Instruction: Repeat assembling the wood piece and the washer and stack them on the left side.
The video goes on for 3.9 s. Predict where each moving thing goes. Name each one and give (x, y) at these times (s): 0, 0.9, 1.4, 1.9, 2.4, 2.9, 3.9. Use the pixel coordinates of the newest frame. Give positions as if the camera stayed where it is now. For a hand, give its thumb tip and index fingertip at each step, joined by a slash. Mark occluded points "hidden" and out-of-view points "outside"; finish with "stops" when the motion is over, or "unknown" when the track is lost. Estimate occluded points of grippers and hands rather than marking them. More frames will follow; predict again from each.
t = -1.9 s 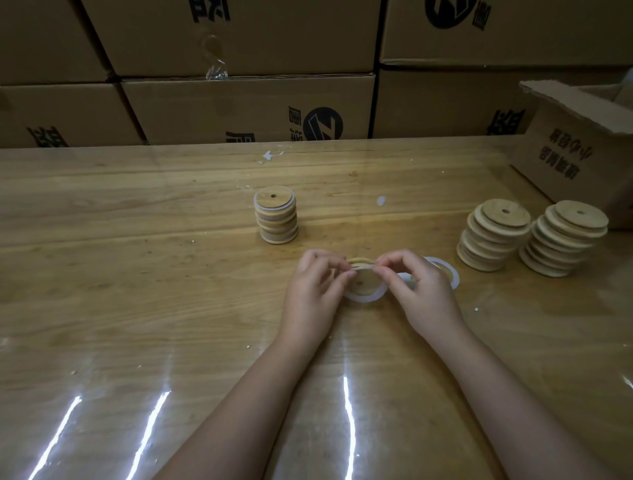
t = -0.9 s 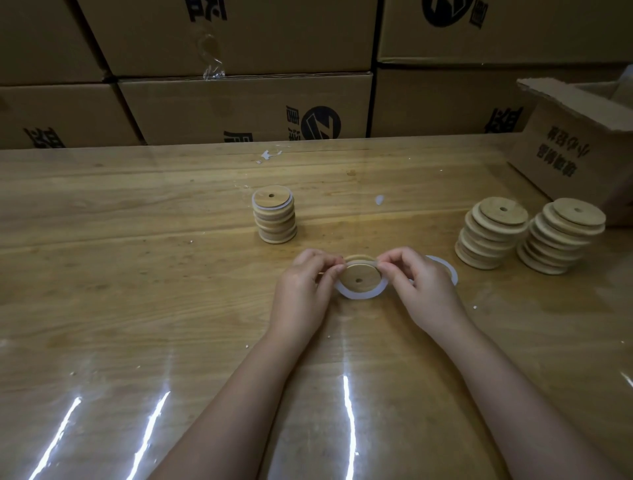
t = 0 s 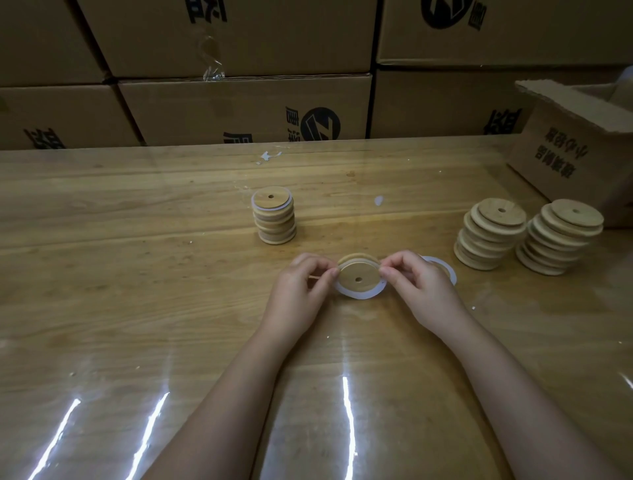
round wooden lid with hole: (359, 275) (360, 275) (361, 277) (357, 273) (356, 273) (353, 272) (346, 279)
left hand: (332, 270)/(334, 274) (334, 275)/(336, 277) (336, 282)/(337, 283) (330, 280)/(331, 281) (329, 281)/(330, 280) (335, 282)/(321, 286) (352, 279)/(354, 265)
right hand: (379, 268)/(378, 273) (383, 273)/(383, 279) (380, 279)/(381, 277) (378, 277)/(379, 280) (377, 280)/(381, 283) (374, 279)/(378, 282) (368, 277)/(366, 276)

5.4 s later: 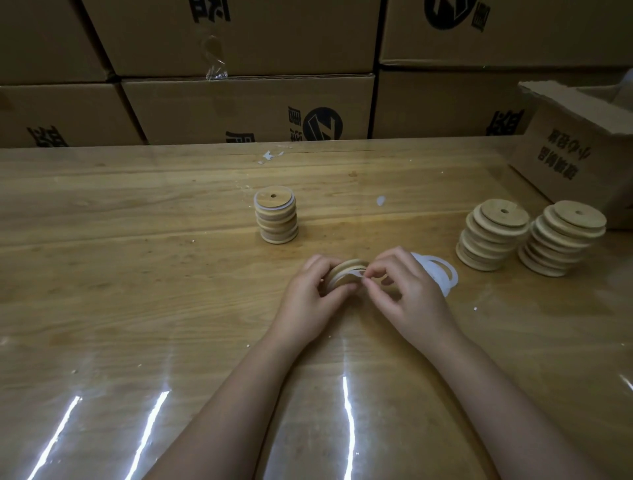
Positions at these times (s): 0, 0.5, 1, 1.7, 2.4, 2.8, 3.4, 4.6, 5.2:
round wooden lid with hole: (345, 276) (347, 276) (343, 276) (349, 278) (353, 274) (351, 273) (351, 275) (351, 276) (327, 254)
white silicone washer ring: (348, 278) (349, 279) (345, 279) (352, 280) (355, 276) (351, 276) (352, 278) (353, 278) (327, 255)
left hand: (356, 285)/(354, 268) (353, 284)/(350, 267) (353, 285)/(353, 267) (357, 279)/(358, 263) (356, 279)/(352, 262) (349, 281)/(349, 262) (354, 284)/(355, 268) (346, 276)/(351, 265) (311, 250)/(319, 249)
right hand: (366, 279)/(369, 277) (373, 274)/(374, 276) (365, 282)/(366, 278) (371, 278)/(374, 278) (379, 271)/(381, 274) (372, 276)/(372, 277) stops

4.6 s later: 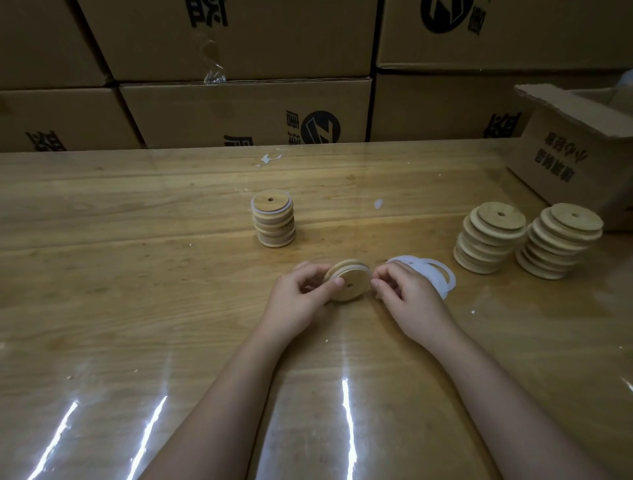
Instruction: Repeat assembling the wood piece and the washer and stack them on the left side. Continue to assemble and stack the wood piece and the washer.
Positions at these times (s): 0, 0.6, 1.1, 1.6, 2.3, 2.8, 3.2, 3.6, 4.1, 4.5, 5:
round wooden lid with hole: (347, 280) (324, 258) (296, 234) (265, 195) stops
white silicone washer ring: (349, 282) (324, 259) (296, 235) (265, 197) stops
round wooden lid with hole: (500, 218) (500, 218) (500, 218) (500, 218) (500, 218) (500, 218) (500, 218) (497, 217) (456, 228) (370, 259) (347, 260)
left hand: (343, 280)/(347, 269) (308, 254)/(316, 253) (281, 233)/(279, 224) (251, 186)/(248, 185) (272, 209)/(249, 187) (281, 248)/(284, 240) (333, 290)/(341, 289) (333, 290)/(344, 288) (335, 289)/(344, 286) (336, 261)/(349, 268) (335, 264)/(340, 263)
right hand: (372, 280)/(370, 283) (371, 279)/(368, 286) (371, 280)/(368, 288) (369, 280)/(366, 285) (370, 280)/(367, 285) (368, 280)/(365, 285) (413, 254)/(408, 249) (473, 249)/(488, 216) (472, 247)/(463, 220) (384, 269)/(377, 249) (413, 262)/(399, 246)

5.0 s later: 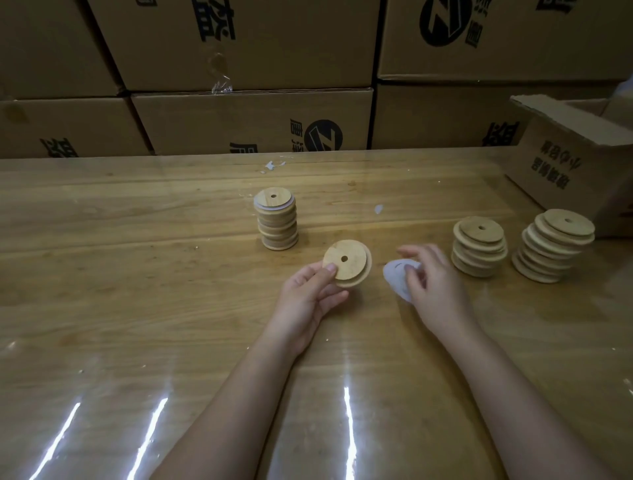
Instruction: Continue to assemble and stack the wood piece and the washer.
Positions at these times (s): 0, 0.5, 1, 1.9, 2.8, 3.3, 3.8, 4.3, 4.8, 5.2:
round wooden lid with hole: (347, 262) (347, 263) (331, 250) (345, 270) (361, 279) (361, 281) (360, 280) stops
white silicone washer ring: hidden (424, 277) (423, 275) (371, 279) (362, 282) (363, 286) (362, 287) (363, 286) (361, 283) (360, 282)
left hand: (335, 267)/(341, 265) (335, 267)/(338, 264) (323, 261)/(323, 251) (338, 274)/(333, 250) (359, 283)/(360, 273) (347, 277)/(350, 276) (343, 276)/(345, 276) (346, 276)/(344, 278) (338, 272)/(340, 274) (335, 274)/(338, 277)
right hand: (411, 265)/(398, 249) (438, 273)/(426, 258) (424, 268)/(418, 262) (379, 267)/(374, 270) (370, 273)/(375, 275) (374, 271)/(374, 273) (376, 270)/(376, 274) stops

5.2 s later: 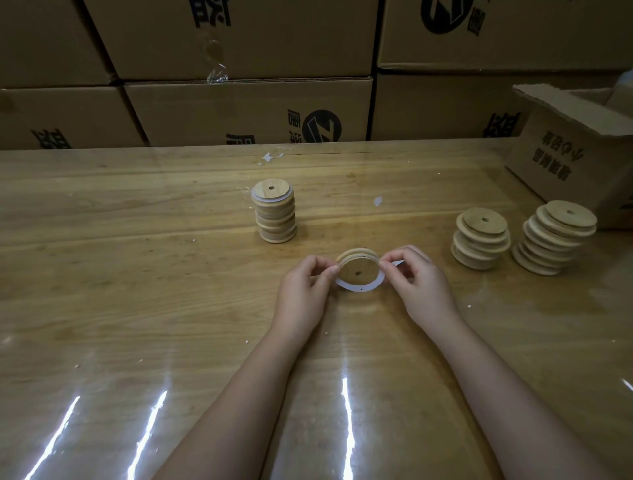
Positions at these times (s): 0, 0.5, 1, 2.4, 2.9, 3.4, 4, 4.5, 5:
round wooden lid with hole: (358, 268) (358, 267) (358, 267) (346, 276) stops
white silicone washer ring: (360, 274) (360, 272) (360, 271) (349, 280) stops
left hand: (334, 266)/(337, 269) (334, 269)/(337, 268) (335, 270)/(337, 274) (349, 283)/(343, 247) (354, 281)/(349, 262) (355, 282)/(350, 264) (354, 283)/(350, 268) stops
right hand: (381, 263)/(379, 268) (382, 265)/(380, 267) (382, 266)/(381, 269) (368, 277)/(368, 275) (370, 272)/(370, 272) (366, 275)/(364, 272) (373, 276)/(373, 276) (367, 278)/(367, 279) (366, 280)/(367, 279)

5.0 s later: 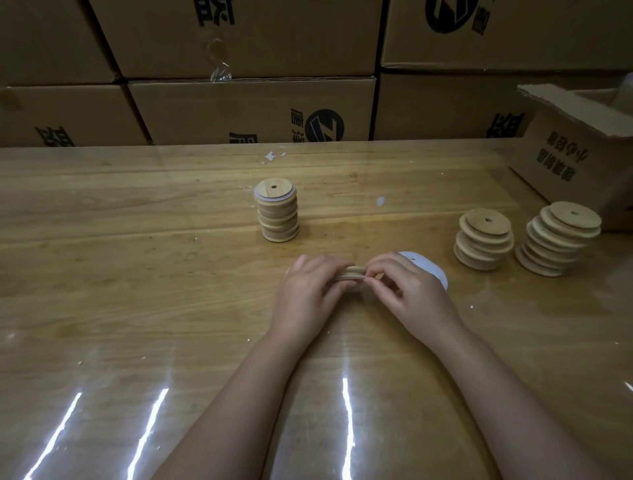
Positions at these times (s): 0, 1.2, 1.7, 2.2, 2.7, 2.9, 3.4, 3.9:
right hand: (369, 280)/(369, 279) (370, 280)/(372, 280) (376, 277)/(376, 277) (374, 280)/(376, 279) (374, 276)/(373, 277) (376, 275)/(375, 276) (379, 270)/(378, 271) (371, 274)/(370, 274)

